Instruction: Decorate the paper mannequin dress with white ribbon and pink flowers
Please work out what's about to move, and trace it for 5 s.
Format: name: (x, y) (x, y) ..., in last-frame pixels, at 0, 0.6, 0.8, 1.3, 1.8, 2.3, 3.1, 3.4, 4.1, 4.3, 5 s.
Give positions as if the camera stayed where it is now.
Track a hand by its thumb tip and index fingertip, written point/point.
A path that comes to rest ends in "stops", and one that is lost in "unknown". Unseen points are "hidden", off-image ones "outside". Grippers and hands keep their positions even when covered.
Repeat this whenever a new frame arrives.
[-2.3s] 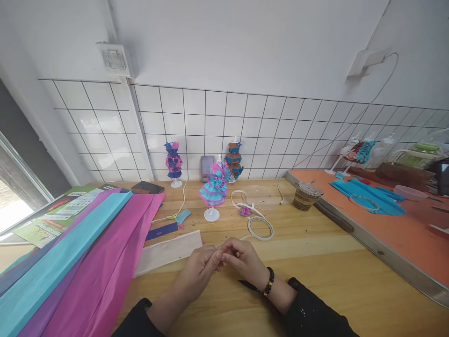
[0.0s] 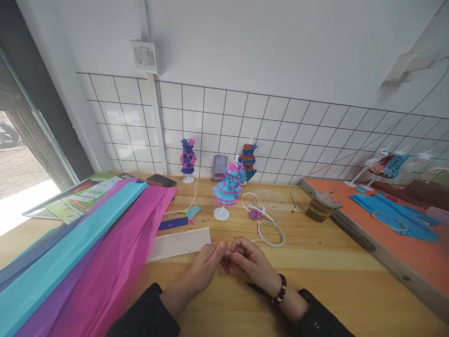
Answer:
mannequin in turquoise and pink paper dress: (227, 187) (227, 187) (227, 187) (227, 187) (227, 187) (234, 182) (236, 182) (236, 182) (238, 182) stops
thin white tape strip: (246, 242) (239, 244) (237, 245) (231, 247) (233, 244) (231, 238) stops
left hand: (226, 242)/(237, 272) (216, 229)/(235, 249) (220, 232)/(235, 251) (224, 231)/(227, 237) (233, 180)/(216, 161) (236, 173)/(221, 154) (241, 174)/(229, 155) (241, 173)/(230, 156) (243, 174)/(231, 156) (240, 174)/(232, 155) (236, 171)/(232, 155)
right hand: (231, 256)/(234, 257) (236, 248)/(231, 245) (237, 247)/(231, 247) (238, 244)/(232, 247) (239, 240)/(229, 236) (249, 226)/(241, 217) (249, 186)/(238, 169) stops

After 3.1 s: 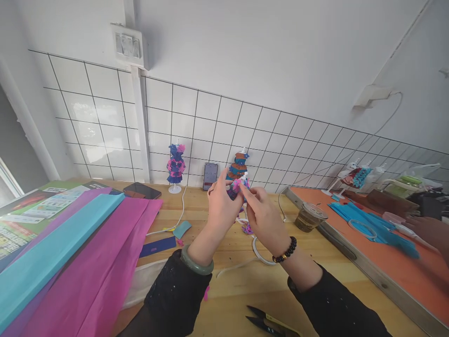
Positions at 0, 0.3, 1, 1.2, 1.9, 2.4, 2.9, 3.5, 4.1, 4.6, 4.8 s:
left hand: (242, 190)/(229, 168) (242, 190)/(230, 169) (244, 190)/(230, 169) (241, 191)/(232, 169) (238, 188)/(233, 168) (237, 188)/(231, 169) (237, 188)/(230, 169) (240, 188)/(234, 170) (238, 187)/(233, 170) (230, 181)/(231, 171) (230, 180)/(230, 171)

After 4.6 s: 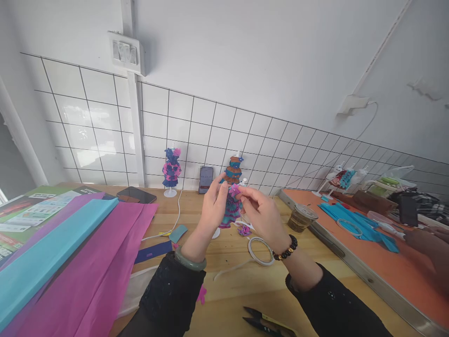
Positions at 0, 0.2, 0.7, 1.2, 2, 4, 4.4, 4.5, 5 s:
mannequin in turquoise and pink paper dress: (232, 206) (232, 206) (233, 204) (225, 204) (219, 203) (215, 199) stops
left hand: (226, 184)/(226, 174) (226, 183)/(225, 174) (228, 185)/(224, 175) (205, 175)/(205, 167) (157, 174)/(175, 187) (221, 220)/(214, 223) (217, 220)/(213, 224) stops
right hand: (245, 199)/(236, 190) (245, 199)/(237, 191) (254, 186)/(250, 180) (241, 175)/(235, 178) (232, 171)/(229, 177) (265, 242)/(254, 237) (263, 245)/(252, 239) (262, 246)/(252, 239) (260, 247)/(250, 241)

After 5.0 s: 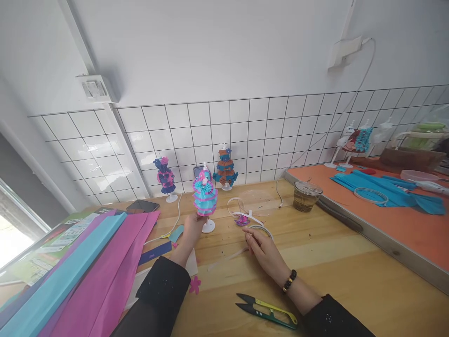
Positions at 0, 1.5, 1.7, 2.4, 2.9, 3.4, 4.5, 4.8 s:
mannequin in turquoise and pink paper dress: (205, 197) (202, 194) (201, 193) (217, 196) (236, 204) (242, 207) stops
left hand: (208, 216)/(208, 222) (206, 214)/(207, 220) (207, 212)/(208, 218) (221, 220)/(222, 224) (230, 227)/(233, 234) (231, 229)/(235, 232) (230, 229)/(234, 230) (230, 231)/(233, 234)
right hand: (248, 235)/(241, 231) (247, 238)/(241, 232) (247, 238)/(241, 232) (254, 221)/(248, 216) (250, 185)/(258, 167) (253, 188)/(257, 165) (254, 192)/(250, 168) (255, 191)/(249, 168)

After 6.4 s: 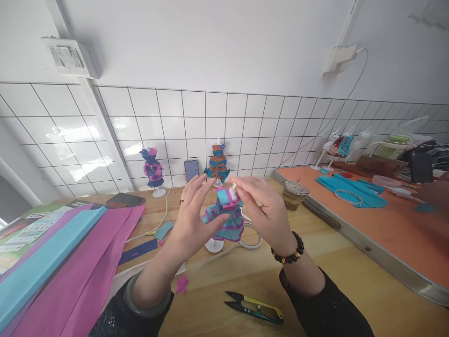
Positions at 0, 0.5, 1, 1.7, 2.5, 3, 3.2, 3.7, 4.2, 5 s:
mannequin in turquoise and pink paper dress: (226, 215) (222, 219) (221, 220) stops
left hand: (226, 213)/(218, 180) (224, 210)/(216, 180) (225, 211)/(214, 181) (221, 210)/(220, 190) (213, 214)/(216, 182) (206, 215)/(225, 197) (207, 214)/(228, 197) (209, 214)/(231, 196) (212, 214)/(230, 195) (215, 209)/(228, 197)
right hand: (244, 193)/(229, 180) (238, 199)/(222, 186) (236, 201)/(220, 187) (232, 207)/(219, 182) stops

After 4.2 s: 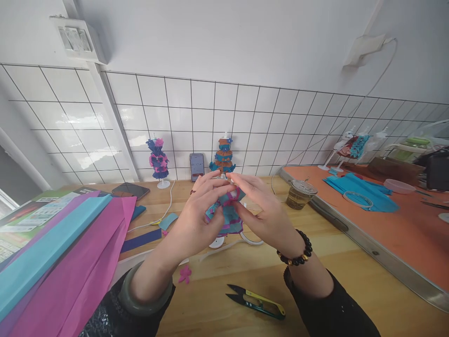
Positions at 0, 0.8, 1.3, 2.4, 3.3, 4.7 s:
mannequin in turquoise and pink paper dress: (227, 213) (227, 213) (227, 213) (227, 212) (225, 210) (213, 204)
left hand: (221, 207)/(241, 189) (224, 203)/(238, 191) (223, 203)/(237, 191) (223, 206)/(238, 188) (219, 203)/(233, 186) (203, 195)/(214, 173)
right hand: (241, 201)/(230, 175) (241, 202)/(228, 174) (240, 202)/(228, 175) (240, 204)/(230, 174) (243, 201)/(235, 170) (219, 209)/(211, 208)

